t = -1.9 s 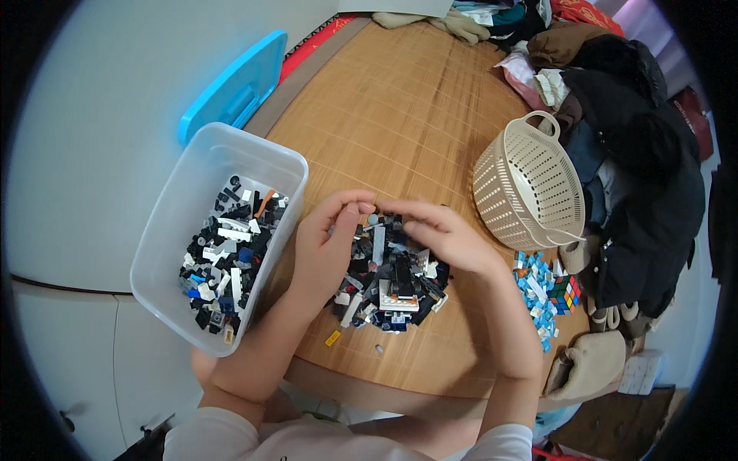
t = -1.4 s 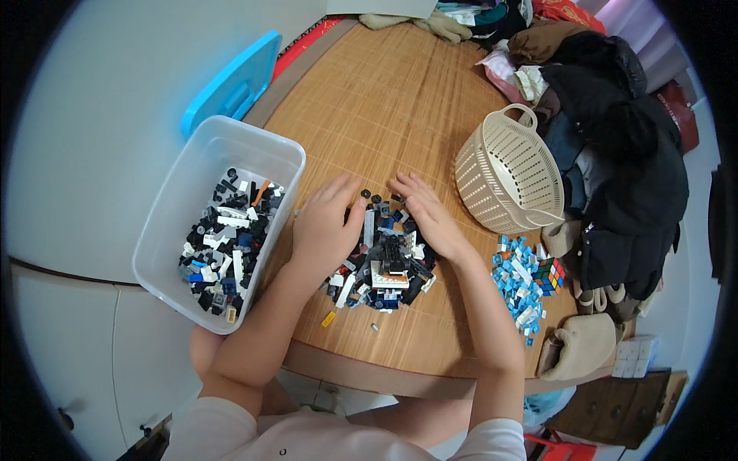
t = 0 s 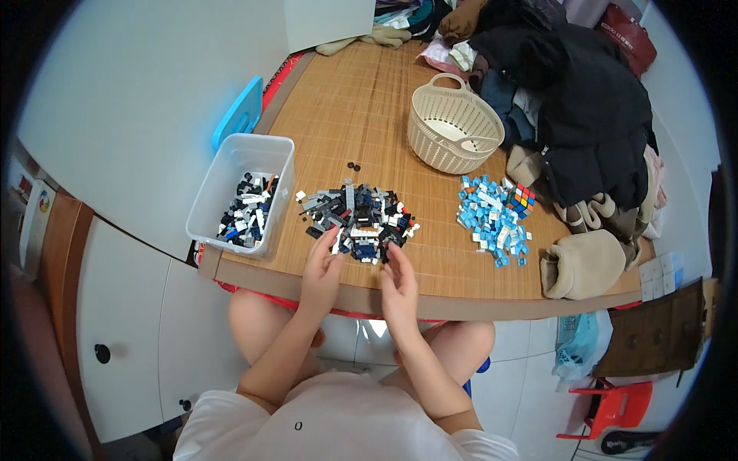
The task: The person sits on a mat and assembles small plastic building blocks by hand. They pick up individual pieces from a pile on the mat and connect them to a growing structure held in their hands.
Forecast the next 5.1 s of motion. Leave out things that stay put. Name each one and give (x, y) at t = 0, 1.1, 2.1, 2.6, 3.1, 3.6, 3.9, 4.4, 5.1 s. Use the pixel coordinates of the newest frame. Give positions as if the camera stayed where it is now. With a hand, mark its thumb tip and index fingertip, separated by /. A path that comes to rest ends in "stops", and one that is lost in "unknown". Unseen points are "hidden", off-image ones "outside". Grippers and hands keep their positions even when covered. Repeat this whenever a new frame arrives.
blue, white and black block assembly: (366, 240) (359, 244) (250, 223) (258, 206) stops
small yellow brick: (331, 259) (331, 259) (331, 259) (331, 259) (331, 259) (331, 259) (331, 259) (354, 259) (360, 263)
left hand: (338, 257)/(337, 230) (351, 273)/(344, 234) (242, 251)/(226, 215) (247, 255)/(232, 217) (297, 267)/(292, 233) (321, 276)/(319, 253) (329, 274)/(327, 251) (349, 272)/(350, 253) (349, 268)/(352, 253)
right hand: (383, 274)/(392, 246) (363, 279)/(380, 237) (264, 266)/(264, 220) (267, 269)/(264, 224) (298, 275)/(299, 236) (351, 297)/(368, 263) (351, 286)/(369, 255) (353, 278)/(363, 253) (354, 274)/(365, 249)

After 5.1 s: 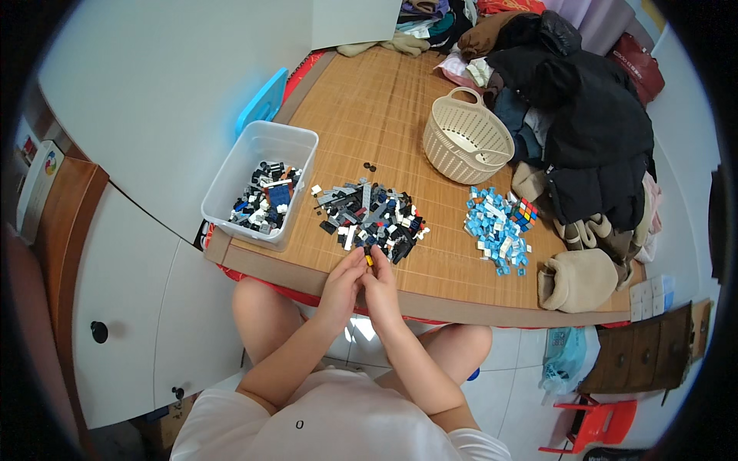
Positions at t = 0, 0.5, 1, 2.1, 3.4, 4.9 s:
small yellow brick: (369, 260) (369, 262) (346, 248) (258, 215) stops
long white brick with dark blue piece: (351, 237) (351, 237) (351, 237) (351, 237) (353, 241) (363, 255)
left hand: (360, 265)/(362, 251) (361, 267)/(363, 253) (333, 267)/(333, 239) (260, 253)/(262, 225) (348, 258)/(349, 241) (356, 269)/(360, 252)
right hand: (363, 270)/(374, 247) (364, 278)/(374, 251) (341, 277)/(350, 238) (290, 255)/(296, 209) (352, 263)/(364, 243) (358, 277)/(373, 249)

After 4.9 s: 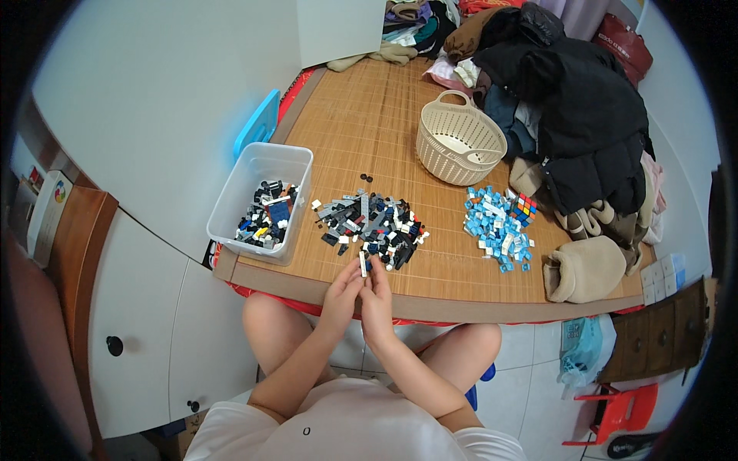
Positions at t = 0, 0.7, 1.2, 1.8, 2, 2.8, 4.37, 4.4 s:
long white brick with dark blue piece: (364, 264) (324, 241) (257, 230) hidden hidden hidden hidden hidden
small white and gray block piece: hidden hidden hidden hidden hidden (389, 266) (351, 250) (345, 247)
left hand: (359, 277)/(362, 261) (323, 277)/(326, 246) (263, 262)/(260, 230) (282, 264)/(275, 233) (311, 269)/(307, 237) (378, 276)/(379, 258) (341, 272)/(343, 245) (336, 271)/(337, 244)
right hand: (362, 285)/(374, 257) (333, 283)/(343, 235) (272, 267)/(281, 215) (287, 272)/(298, 220) (318, 275)/(332, 230) (386, 288)/(401, 261) (352, 277)/(359, 241) (347, 274)/(354, 239)

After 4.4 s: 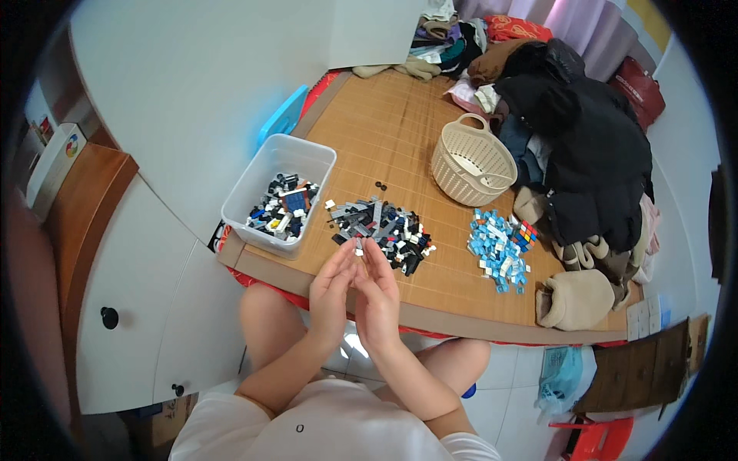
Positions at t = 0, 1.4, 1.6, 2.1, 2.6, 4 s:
left hand: (347, 271)/(350, 245) (320, 261)/(319, 234) (350, 268)/(351, 244) (369, 273)/(368, 248) (375, 271)/(372, 252) (377, 273)/(382, 263)
right hand: (359, 275)/(368, 242) (332, 263)/(341, 230) (364, 277)/(375, 251) (380, 286)/(392, 266) (378, 279)/(391, 260) (380, 278)/(388, 260)

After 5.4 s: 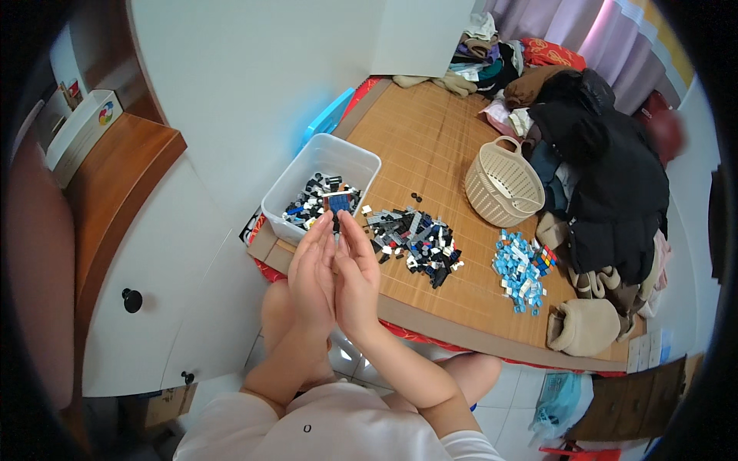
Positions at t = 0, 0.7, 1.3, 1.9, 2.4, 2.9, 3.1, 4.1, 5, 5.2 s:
small black and white block piece: hidden hidden hidden (409, 265) (412, 268) (412, 270) (412, 272) (414, 274) (405, 264) (384, 251)
left hand: (313, 246)/(324, 219) (300, 235)/(311, 210) (373, 261)/(376, 246) (396, 268)/(399, 257) (409, 270)/(407, 259) (407, 275)/(408, 260) (404, 276)/(403, 261) (404, 287)/(407, 268) (395, 283)/(398, 262) (373, 270)/(377, 247)
right hand: (340, 250)/(345, 215) (336, 243)/(340, 211) (407, 288)/(418, 268) (406, 285)/(418, 266) (405, 284)/(416, 267) (404, 287)/(418, 268) (405, 286)/(417, 269) (406, 294)/(417, 272) (394, 296)/(407, 265) (377, 283)/(389, 250)

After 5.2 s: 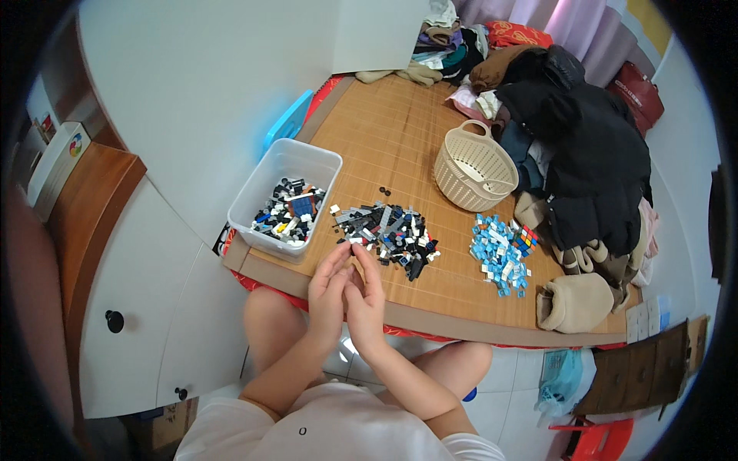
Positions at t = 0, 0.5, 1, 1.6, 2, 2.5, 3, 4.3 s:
small black and white block piece: (352, 249) (279, 226) hidden hidden hidden hidden hidden hidden
left hand: (344, 269)/(346, 245) (273, 246)/(271, 220) (279, 248)/(276, 221) (312, 261)/(313, 236) (372, 276)/(374, 256) (396, 278)/(398, 265) (405, 281)/(407, 269) (404, 287)/(408, 271)
right hand: (349, 282)/(356, 247) (286, 256)/(287, 221) (288, 251)/(295, 217) (324, 264)/(332, 232) (403, 289)/(419, 269) (413, 285)/(423, 265) (403, 289)/(413, 268) (402, 293)/(411, 271)

